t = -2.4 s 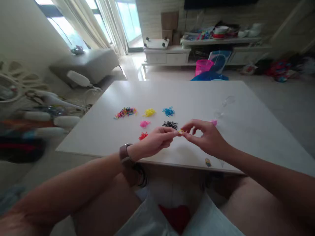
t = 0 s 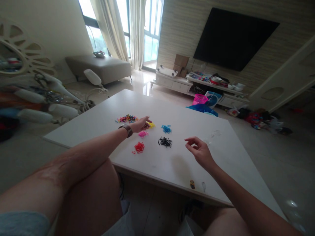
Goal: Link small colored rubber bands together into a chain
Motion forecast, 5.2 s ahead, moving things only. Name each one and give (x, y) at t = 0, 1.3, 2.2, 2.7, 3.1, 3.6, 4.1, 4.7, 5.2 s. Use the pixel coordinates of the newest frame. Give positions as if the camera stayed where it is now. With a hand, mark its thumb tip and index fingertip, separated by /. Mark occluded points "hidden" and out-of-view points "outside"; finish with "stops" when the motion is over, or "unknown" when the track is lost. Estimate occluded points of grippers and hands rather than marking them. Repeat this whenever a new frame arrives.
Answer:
black rubber band: hidden (176, 147) (178, 143) (177, 150) (175, 149) (174, 149) (165, 138) hidden hidden
left hand: (149, 117)/(152, 123) (174, 150)/(175, 147) (172, 146)/(172, 149) (178, 155)/(175, 158) (175, 152)/(174, 153) (171, 150)/(171, 151) (164, 138)/(164, 140) (148, 121)/(147, 122) unknown
right hand: (185, 144)/(185, 142) (179, 147)/(179, 150) (185, 143)/(184, 146) (179, 147)/(180, 151) (177, 148)/(177, 151) (179, 147)/(179, 151) (183, 141)/(184, 145) (183, 146)/(182, 149) (186, 149)/(186, 152)

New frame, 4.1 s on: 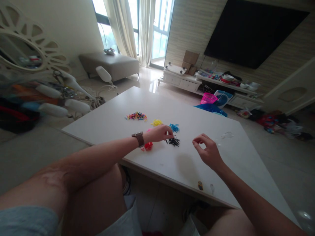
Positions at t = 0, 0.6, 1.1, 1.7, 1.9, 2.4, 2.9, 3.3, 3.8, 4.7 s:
left hand: (173, 137)/(172, 139) (157, 119)/(155, 120) unknown
right hand: (194, 142)/(194, 145) (192, 146)/(192, 149) (196, 150)/(196, 153) (194, 151)/(194, 154) (194, 151)/(193, 154) (193, 152)/(194, 155) (193, 152)/(193, 155) (192, 153)/(192, 157) (191, 154)/(192, 157) (183, 153)/(183, 156)

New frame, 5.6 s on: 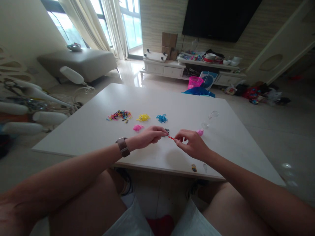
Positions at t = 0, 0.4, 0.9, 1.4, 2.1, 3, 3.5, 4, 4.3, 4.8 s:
red rubber band: (171, 138) (172, 139) (172, 136) (171, 139) (173, 141) (163, 132) (136, 137) hidden hidden hidden
left hand: (168, 135)/(166, 137) (171, 139)/(168, 140) (164, 133)/(162, 135) (168, 137)/(166, 139) (172, 142)/(171, 142) (164, 135)/(163, 137) (136, 137)/(134, 137) (145, 123)/(149, 131) (157, 125)/(163, 135) (166, 132)/(173, 137)
right hand: (176, 140)/(176, 143) (176, 141)/(176, 144) (178, 139)/(179, 143) (175, 141)/(176, 141) (174, 141)/(174, 144) (177, 139)/(177, 143) (182, 141)/(179, 139) (177, 143)/(171, 135) (170, 145)/(165, 139) (165, 146)/(167, 149)

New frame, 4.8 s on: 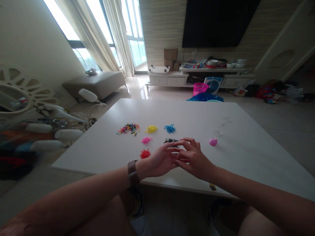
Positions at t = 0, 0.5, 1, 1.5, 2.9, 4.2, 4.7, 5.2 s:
left hand: (177, 145)/(185, 149) (178, 162)/(177, 160) (177, 162)/(177, 162) (175, 155)/(175, 158) (144, 135)/(146, 136) (165, 141)/(168, 139) (159, 129)/(161, 129) (134, 135)/(133, 135)
right hand: (177, 160)/(179, 163) (179, 158)/(181, 161) (180, 160)/(181, 162) (185, 155)/(185, 160) unknown

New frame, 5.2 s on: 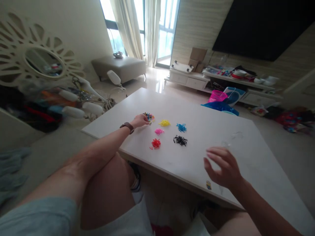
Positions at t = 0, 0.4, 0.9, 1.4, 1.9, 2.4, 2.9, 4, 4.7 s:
black rubber band: hidden hidden (164, 126) (184, 151) (187, 153) (187, 151) (188, 152) (188, 152) (188, 149)
left hand: (149, 124)/(148, 123) (149, 125)/(148, 124) (161, 127)/(161, 128) (180, 151)/(179, 153) (182, 151)/(182, 152) (181, 145)/(185, 149) (185, 152)/(184, 153) (186, 152)/(183, 153) (185, 147)/(182, 149)

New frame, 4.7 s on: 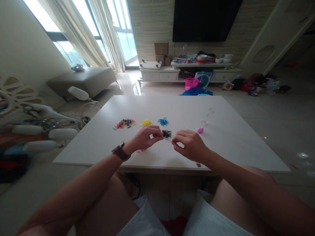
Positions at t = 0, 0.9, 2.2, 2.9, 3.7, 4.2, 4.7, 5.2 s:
black rubber band: (168, 140) (161, 133) hidden hidden hidden hidden hidden hidden
left hand: (164, 139)/(163, 141) (161, 131)/(160, 134) (170, 141)/(172, 137) (172, 142)/(172, 142) (172, 142)/(172, 144) (168, 137)/(166, 140) (170, 138)/(167, 141) (170, 138)/(168, 141)
right hand: (174, 142)/(175, 146) (176, 143)/(174, 143) (177, 140)/(177, 142) (176, 141)/(177, 143) (176, 142)/(175, 144) (181, 137)/(180, 140) stops

